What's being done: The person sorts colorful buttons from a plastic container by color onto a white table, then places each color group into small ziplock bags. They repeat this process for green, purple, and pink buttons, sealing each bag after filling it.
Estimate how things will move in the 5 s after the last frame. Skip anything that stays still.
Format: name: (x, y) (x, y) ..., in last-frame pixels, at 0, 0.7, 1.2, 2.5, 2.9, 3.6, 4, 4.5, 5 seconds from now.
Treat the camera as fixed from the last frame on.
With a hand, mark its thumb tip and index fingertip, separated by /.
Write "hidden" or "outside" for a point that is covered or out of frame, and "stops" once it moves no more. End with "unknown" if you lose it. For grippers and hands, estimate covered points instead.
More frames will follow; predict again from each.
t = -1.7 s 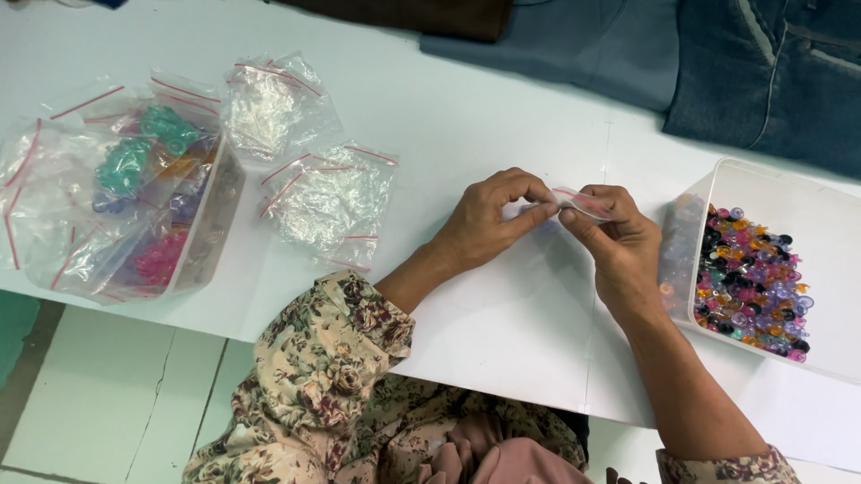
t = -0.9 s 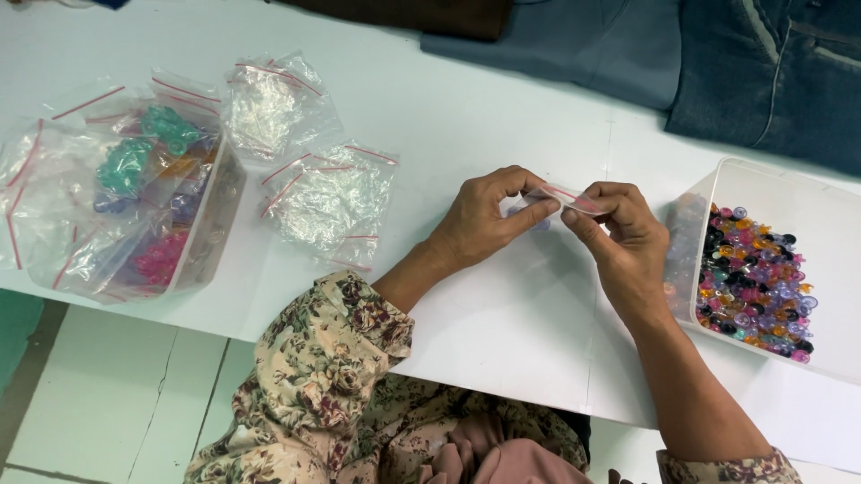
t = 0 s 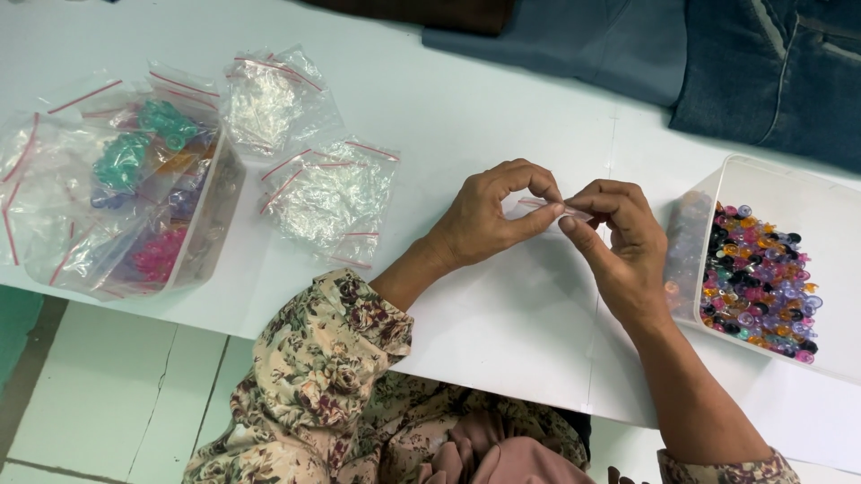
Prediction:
small ziplock bag of purple buttons: (552, 212) (543, 219) (531, 213) (85, 138) stops
left hand: (558, 211)/(557, 202) (549, 196)/(550, 190) (543, 184)/(546, 170) (62, 238)/(66, 220) (71, 244)/(69, 230) (694, 296)/(685, 308) (687, 267)/(686, 264) (695, 235)/(706, 239) (705, 238)/(721, 233)
right hand: (561, 219)/(570, 203) (524, 238)/(533, 226) (529, 238)/(533, 238) (139, 159)/(86, 161) (279, 137)/(236, 114) (809, 318)/(771, 290) (791, 298)/(754, 275) (770, 278)/(751, 255) (758, 275)/(751, 254)

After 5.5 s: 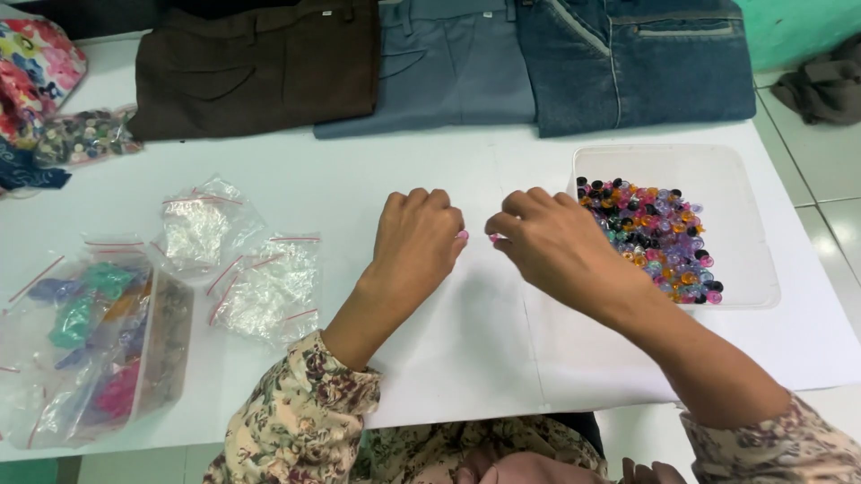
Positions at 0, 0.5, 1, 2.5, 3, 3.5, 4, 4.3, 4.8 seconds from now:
pink button: (463, 237) (450, 244) (439, 251) stops
pink button: (494, 238) (467, 253) stops
pink button: hidden hidden hidden hidden hidden hidden hidden (582, 219) (446, 316)
left hand: (458, 240)/(452, 232) (450, 239)/(450, 223) (611, 203)/(619, 201) (437, 289)/(438, 276) (572, 214)/(581, 206) (578, 214)/(585, 211) (586, 202)/(599, 197) (571, 224)/(574, 202) (454, 322)/(437, 309)
right hand: (502, 244)/(499, 232) (506, 236)/(500, 228) (668, 232)/(662, 224) (480, 286)/(474, 278) (651, 214)/(646, 204) (664, 226)/(646, 210) (644, 224)/(636, 211) (636, 214)/(630, 197) (491, 315)/(480, 306)

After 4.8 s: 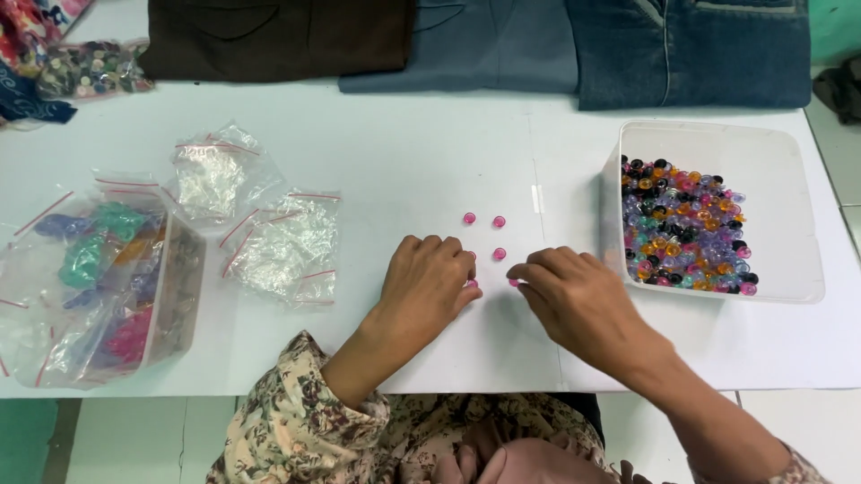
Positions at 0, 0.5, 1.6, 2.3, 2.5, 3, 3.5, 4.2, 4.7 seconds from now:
pink button: (514, 281) (494, 289) (494, 289) (494, 289) (494, 289) (494, 289) (494, 289) hidden hidden
pink button: hidden hidden hidden hidden hidden (510, 198) (478, 203) stops
pink button: hidden hidden hidden hidden hidden (633, 192) (493, 200) (488, 204) (485, 206)
left hand: (479, 292)/(462, 277) (503, 285)/(498, 256) (620, 231)/(624, 227) (632, 222)/(638, 218) (633, 202)/(645, 219) (505, 199)/(506, 199) (469, 206)/(469, 200) (597, 200)/(607, 187) (673, 180)/(675, 190)
right hand: (522, 286)/(512, 276) (555, 300)/(540, 274) (702, 252)/(690, 243) (696, 242)/(690, 225) (694, 234)/(691, 229) (644, 200)/(646, 186) (505, 202)/(505, 201) (665, 221)/(663, 201) (718, 228)/(708, 219)

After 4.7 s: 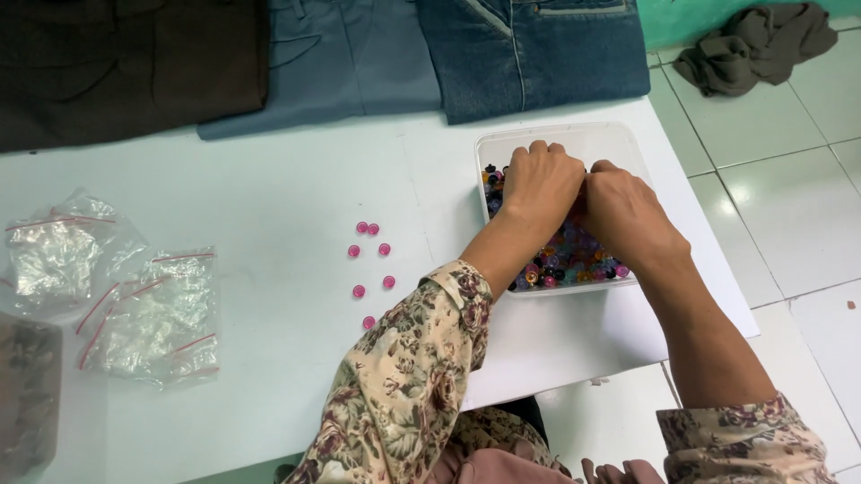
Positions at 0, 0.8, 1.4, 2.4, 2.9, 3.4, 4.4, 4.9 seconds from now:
small clear ziplock bag with red seal: hidden hidden hidden (141, 347) (147, 364) (106, 380) (330, 234) (316, 239)
pink button: hidden hidden (404, 268) hidden hidden hidden (364, 336) (364, 336)
pink button: hidden hidden (484, 267) hidden hidden hidden (394, 337) (394, 337)
left hand: (551, 173)/(553, 182) (546, 163)/(549, 171) (421, 277)/(397, 259) (207, 370)/(197, 363) (171, 403)/(166, 394) (169, 324)/(156, 392) (341, 232)/(333, 231) (332, 230)/(326, 247)
right hand: (593, 212)/(585, 206) (596, 208)/(583, 188) (489, 283)/(484, 256) (279, 342)/(270, 331) (215, 358)/(194, 338) (275, 372)/(239, 358) (358, 251)/(350, 228) (358, 276)/(350, 243)

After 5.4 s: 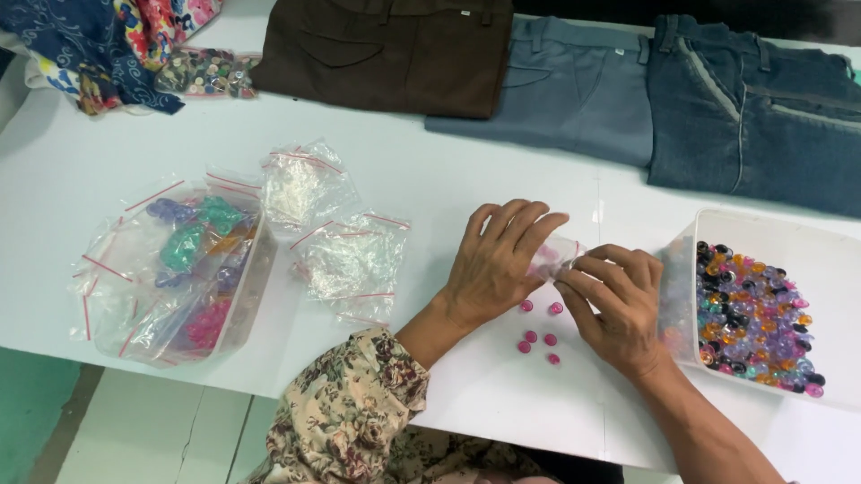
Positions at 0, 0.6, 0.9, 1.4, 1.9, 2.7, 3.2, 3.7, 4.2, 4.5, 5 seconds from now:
small clear ziplock bag with red seal: (553, 258) (548, 274) (530, 245) (516, 231) (533, 233) (535, 245) (504, 207) (518, 219) (535, 248) (539, 252) (491, 194)
pink button: (555, 258) (555, 258) (555, 258) hidden hidden (575, 248) hidden hidden hidden hidden hidden
left hand: (556, 261)/(564, 217) (574, 293)/(570, 247) (550, 259)/(542, 220) (535, 247)/(527, 208) (547, 261)/(541, 217) (556, 273)/(551, 227) (525, 225)/(511, 192) (537, 241)/(527, 196) (556, 273)/(550, 228) (559, 281)/(555, 235) (510, 209)/(496, 177)
right hand: (561, 280)/(559, 274) (584, 289)/(571, 267) (634, 236)/(622, 217) (547, 252)/(550, 235) (556, 254)/(556, 245) (569, 254)/(569, 234) (561, 252)/(562, 238) (543, 272)/(538, 262) (569, 257)/(565, 240) (571, 256)/(572, 238) (544, 291)/(548, 274)

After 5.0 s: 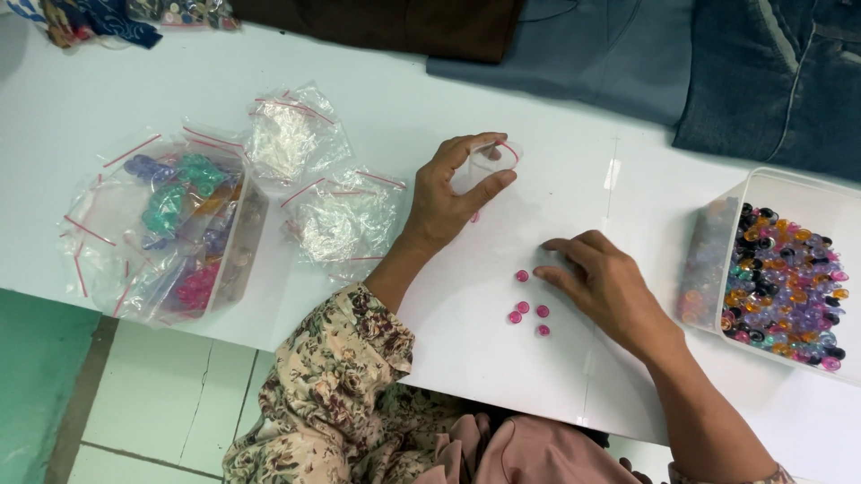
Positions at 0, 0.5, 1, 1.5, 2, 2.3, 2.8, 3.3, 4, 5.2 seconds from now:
small clear ziplock bag with red seal: (487, 167) (505, 187) (539, 236) (526, 209) (479, 161) (510, 188) (536, 228) (533, 219) (488, 165) (545, 240)
pink button: (521, 276) (530, 264) (557, 240) hidden hidden hidden hidden hidden hidden hidden
pink button: (560, 272) (570, 261) (580, 249) hidden hidden hidden hidden hidden hidden hidden
pink button: (522, 307) (522, 307) (522, 307) (522, 307) (527, 310) (540, 270) (577, 234) hidden hidden hidden
pink button: (542, 311) (542, 311) (542, 311) (542, 311) (542, 308) (549, 269) (585, 238) hidden hidden hidden
pink button: (514, 317) (514, 317) (514, 317) (514, 317) (514, 317) (514, 317) (514, 317) (514, 317) (526, 331) hidden
left hand: (511, 179)/(498, 142) (530, 201)/(521, 158) (564, 261)/(565, 212) (552, 233)/(547, 182) (493, 158)/(488, 123) (534, 208)/(525, 157) (557, 253)/(561, 202) (554, 245)/(554, 193) (505, 172)/(499, 134) (569, 268)/(576, 212)
right hand: (541, 267)/(548, 247) (533, 270)/(526, 255) (572, 249)/(575, 232) (580, 254)/(578, 236) (534, 324)/(522, 311) (542, 278)/(535, 259) (578, 240)/(580, 221) (593, 239)/(588, 222) (531, 341)/(522, 333) (590, 255)/(591, 235)

